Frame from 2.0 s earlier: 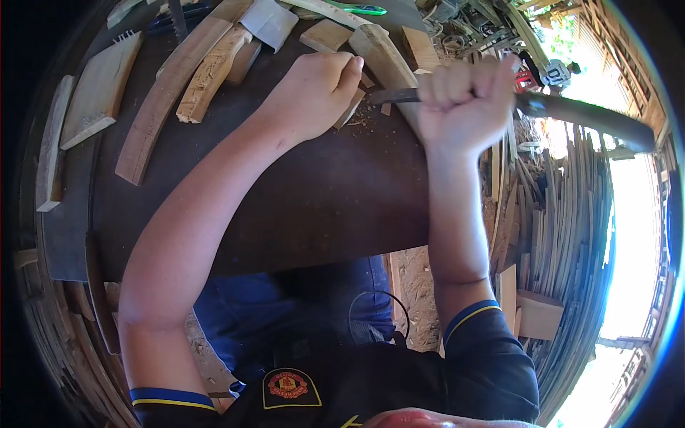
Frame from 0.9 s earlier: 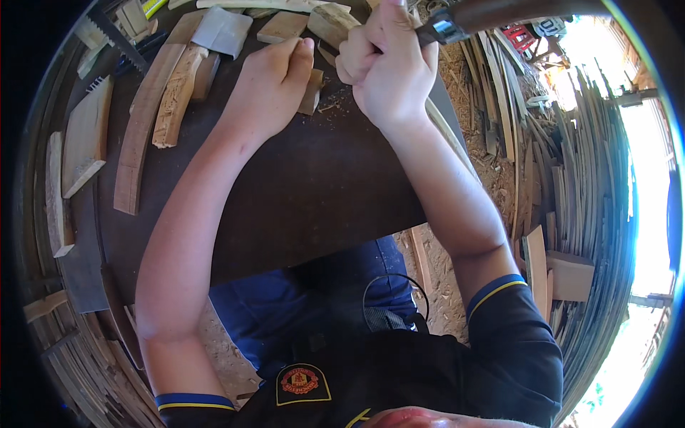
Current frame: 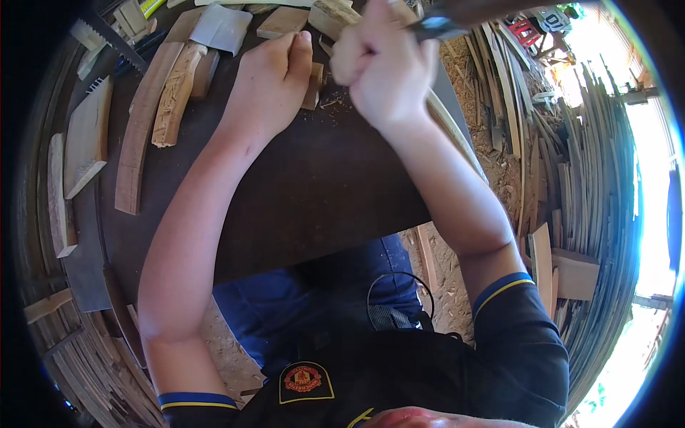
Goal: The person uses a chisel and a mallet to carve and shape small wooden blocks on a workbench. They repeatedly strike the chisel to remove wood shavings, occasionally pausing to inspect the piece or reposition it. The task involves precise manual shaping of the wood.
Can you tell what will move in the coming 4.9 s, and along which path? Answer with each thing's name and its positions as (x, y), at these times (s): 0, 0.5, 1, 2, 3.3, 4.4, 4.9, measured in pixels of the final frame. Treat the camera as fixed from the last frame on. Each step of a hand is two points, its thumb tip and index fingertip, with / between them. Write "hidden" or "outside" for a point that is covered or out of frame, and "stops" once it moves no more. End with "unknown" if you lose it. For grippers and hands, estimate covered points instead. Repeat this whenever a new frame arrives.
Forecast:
long chisel with brown wooden handle: (435, 25) (418, 30) (477, 37) (429, 36) (400, 21) (421, 12) (410, 13)
small square wooden block: (311, 86) (306, 85) (315, 83) (335, 73) (299, 39) (311, 44) (308, 47)
left hand: (310, 33)/(298, 60) (300, 35)/(288, 61) (309, 36)/(299, 72) (363, 87)/(328, 91) (310, 55)/(292, 39) (314, 61)/(297, 42) (313, 61)/(295, 42)
right hand: outside/(373, 27) outside/(370, 33) outside/(378, 21) (387, 15)/(388, 55) (325, 51)/(315, 37) (327, 44)/(327, 38) (323, 47)/(322, 44)

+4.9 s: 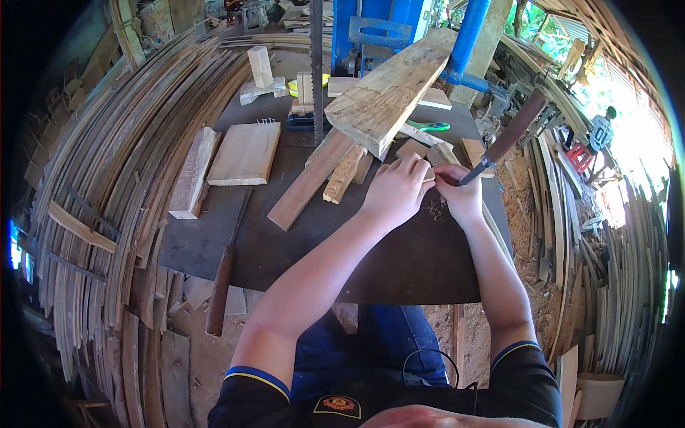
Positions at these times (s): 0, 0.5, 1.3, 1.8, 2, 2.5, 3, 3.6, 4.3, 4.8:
long chisel with brown wooden handle: (488, 162) (499, 159) (489, 166) (486, 165) (486, 166) (486, 166) (487, 166) (487, 166) (476, 168) (475, 168)
small square wooden block: (428, 175) (428, 175) (425, 177) (422, 174) (422, 174) (422, 176) (421, 177) (424, 184) (415, 188) (413, 191)
left hand: (429, 185)/(422, 170) (425, 181)/(420, 166) (425, 181)/(424, 168) (423, 183)/(420, 169) (424, 184)/(420, 169) (423, 184)/(420, 171) (424, 186)/(416, 172) (424, 187)/(421, 178) (420, 188)/(413, 179) (411, 199)/(417, 173)

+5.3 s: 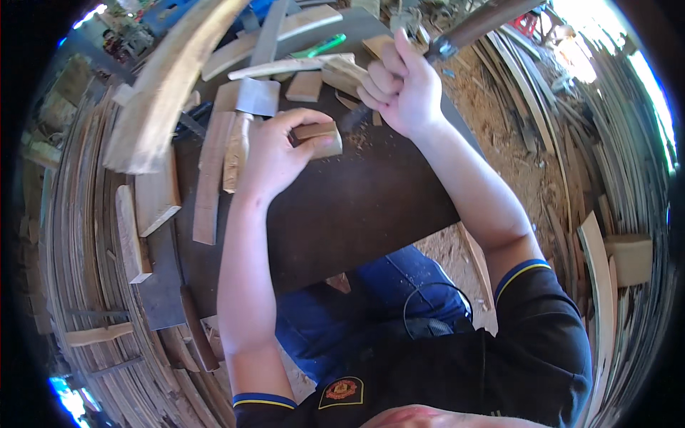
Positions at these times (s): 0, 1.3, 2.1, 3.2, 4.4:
long chisel with brown wooden handle: (441, 48) (384, 71) (360, 127) (360, 111) (359, 125)
small square wooden block: (319, 140) (335, 137) (332, 135) stops
right hand: (401, 31)/(407, 75) (349, 45)/(353, 89) (367, 37)/(375, 73) (395, 18)/(398, 65) (364, 41)/(366, 80)

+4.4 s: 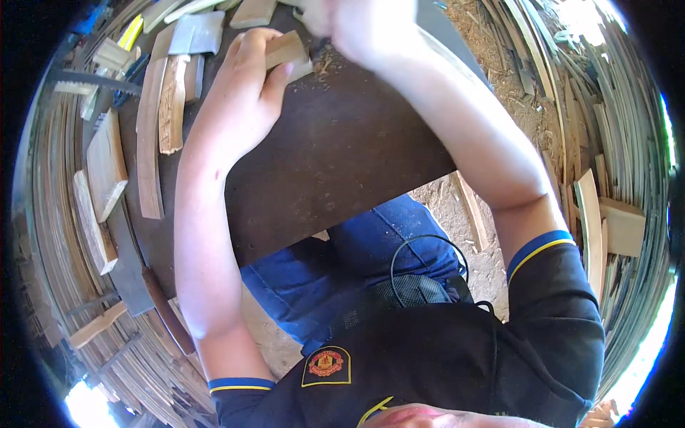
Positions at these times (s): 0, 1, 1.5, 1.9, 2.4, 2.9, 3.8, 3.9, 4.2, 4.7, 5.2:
long chisel with brown wooden handle: (318, 43) (302, 32) (313, 32) (305, 37) (308, 35) (314, 48) (319, 41) (319, 41) (307, 38) stops
small square wooden block: (287, 57) (282, 57) (285, 56) (279, 54) (281, 50) (282, 55) (287, 46) (284, 50) (274, 60) stops

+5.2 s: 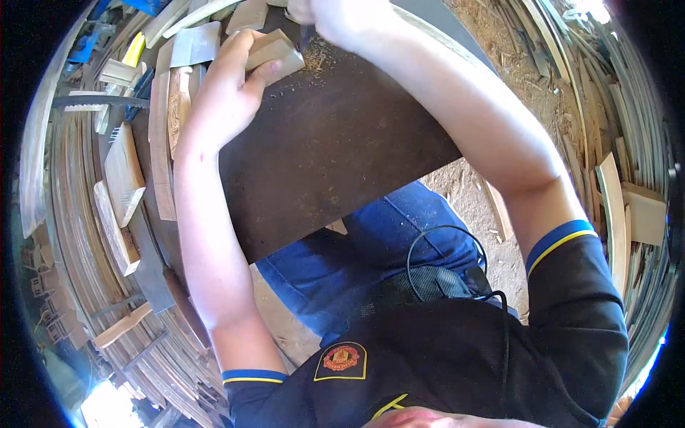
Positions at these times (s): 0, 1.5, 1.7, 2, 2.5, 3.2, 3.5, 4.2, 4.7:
long chisel with brown wooden handle: (306, 35) hidden hidden hidden outside outside outside (304, 4) (305, 8)
small square wooden block: (275, 56) (276, 69) (276, 68) (273, 55) (265, 60) (267, 63) (267, 63) (256, 61) (260, 63)
left hand: (277, 60)/(267, 45) (280, 49)/(274, 19) (276, 61)/(272, 30) (282, 64)/(267, 35) (286, 62)/(254, 53) (259, 51)/(256, 59) (255, 49)/(254, 58) (263, 48)/(249, 59) (246, 45)/(249, 60)
right hand: outside outside outside outside outside/(280, 7) outside/(283, 5) outside/(283, 4) outside/(268, 21) (252, 7)/(268, 32)

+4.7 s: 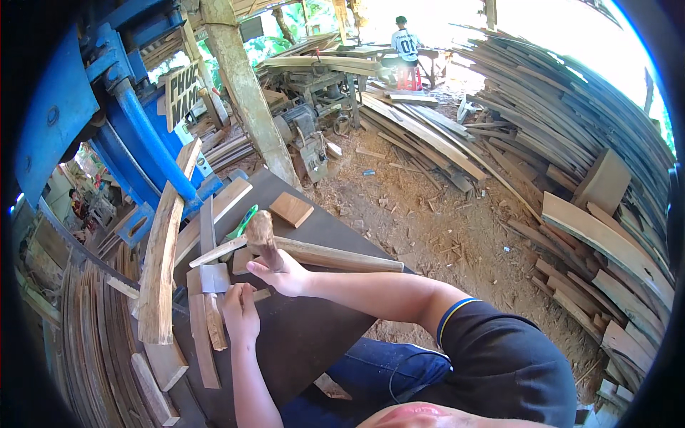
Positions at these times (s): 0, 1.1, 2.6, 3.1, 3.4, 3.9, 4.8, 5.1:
long chisel with brown wooden handle: (274, 262) (283, 265) (302, 242) (301, 242) (303, 239) (301, 240) (284, 231) (279, 232)
small square wooden block: (258, 295) (261, 296) (261, 289) (239, 285) (237, 282) (257, 292) (277, 306) (277, 306)
left hand: (248, 285)/(251, 294) (255, 284)/(253, 294) (278, 289)/(252, 276) (244, 273)/(242, 270) (237, 270)/(241, 269) (267, 285)/(258, 281) (286, 316)/(279, 284) (284, 316)/(277, 280)
right hand: (248, 266)/(258, 278) (252, 277)/(252, 279) (266, 242)/(282, 260) (265, 240)/(288, 259) (268, 239)/(292, 257) (268, 238)/(291, 257) (261, 236)/(288, 266) (253, 243)/(281, 263)

